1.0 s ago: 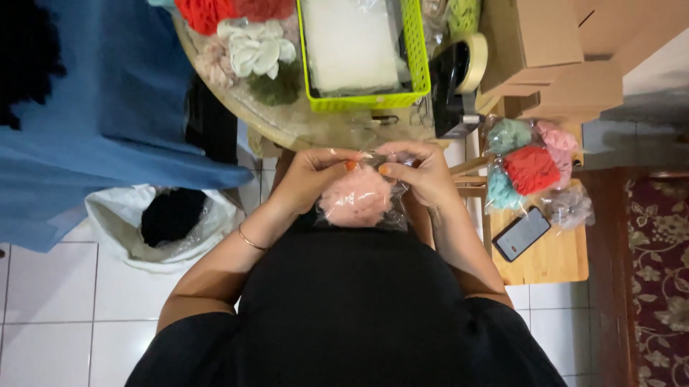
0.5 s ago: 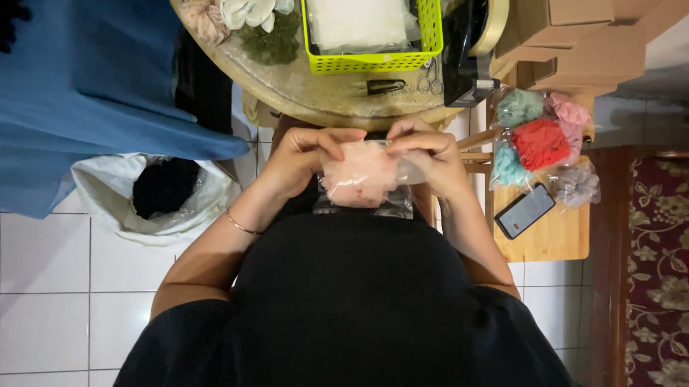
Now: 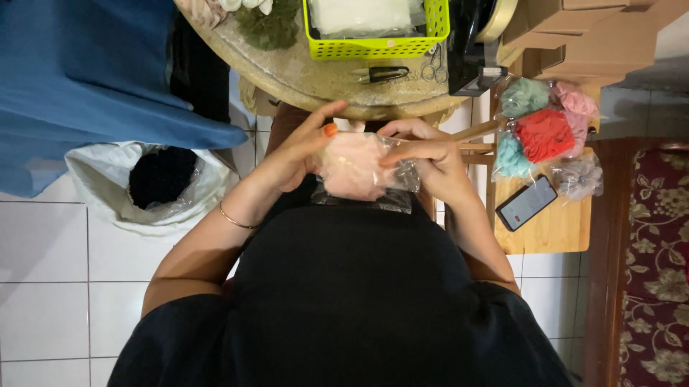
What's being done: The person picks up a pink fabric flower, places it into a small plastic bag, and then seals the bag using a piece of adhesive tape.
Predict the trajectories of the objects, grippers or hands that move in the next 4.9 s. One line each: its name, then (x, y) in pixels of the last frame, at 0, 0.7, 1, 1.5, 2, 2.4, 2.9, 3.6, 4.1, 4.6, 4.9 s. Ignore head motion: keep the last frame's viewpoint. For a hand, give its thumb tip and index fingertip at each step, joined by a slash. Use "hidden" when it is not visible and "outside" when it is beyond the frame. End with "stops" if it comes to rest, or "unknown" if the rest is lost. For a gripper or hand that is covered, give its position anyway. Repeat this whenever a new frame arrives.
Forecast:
pink fabric flower in clear plastic bag: (358, 167) (366, 175) (371, 169) (365, 151) (370, 151) (374, 154) (369, 145) (402, 49) (398, 60) (393, 59) (400, 78)
piece of clear adhesive tape: hidden hidden hidden hidden (489, 73) (496, 73) (493, 76) (450, 124) (422, 90) hidden hidden
left hand: (332, 126)/(346, 101) (351, 176)/(341, 95) (359, 191)/(354, 114) (351, 167)/(342, 105) (356, 168)/(352, 107) (360, 169)/(358, 109) (356, 161)/(349, 100) (387, 77)/(362, 7) (389, 94)/(364, 17) (376, 96)/(360, 29) (379, 106)/(370, 40)
right hand: (409, 153)/(381, 161) (428, 172)/(419, 113) (387, 186)/(410, 121) (505, 57)/(493, 58) (503, 57)/(492, 63) (502, 73)/(497, 85) (489, 82)/(488, 90) (447, 122)/(477, 83) (418, 89)/(441, 79) (413, 90)/(450, 69) (469, 93)/(468, 51)

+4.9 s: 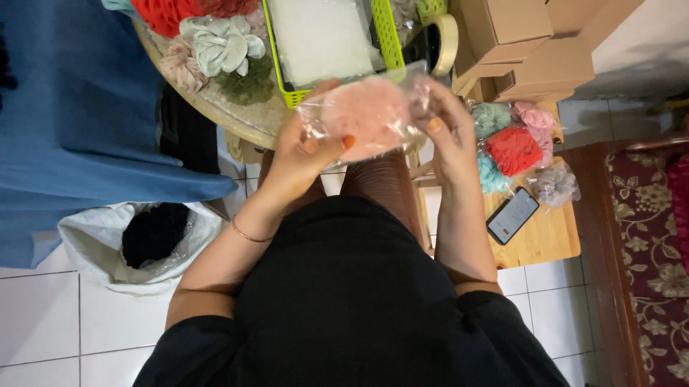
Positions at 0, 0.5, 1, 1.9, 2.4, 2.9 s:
pink fabric flower in clear plastic bag: (364, 116) (351, 110) (340, 106) (577, 166) (550, 170) (551, 165)
left hand: (349, 142)/(333, 88) (307, 111)/(327, 99) (338, 106)/(339, 92) (322, 88)/(327, 58) (315, 91)/(319, 63) (316, 86)/(323, 61)
right hand: (424, 121)/(419, 87) (357, 146)/(359, 141) (349, 151)/(359, 84) (583, 169)/(613, 169) (562, 169)/(585, 164) (560, 173)/(580, 154)

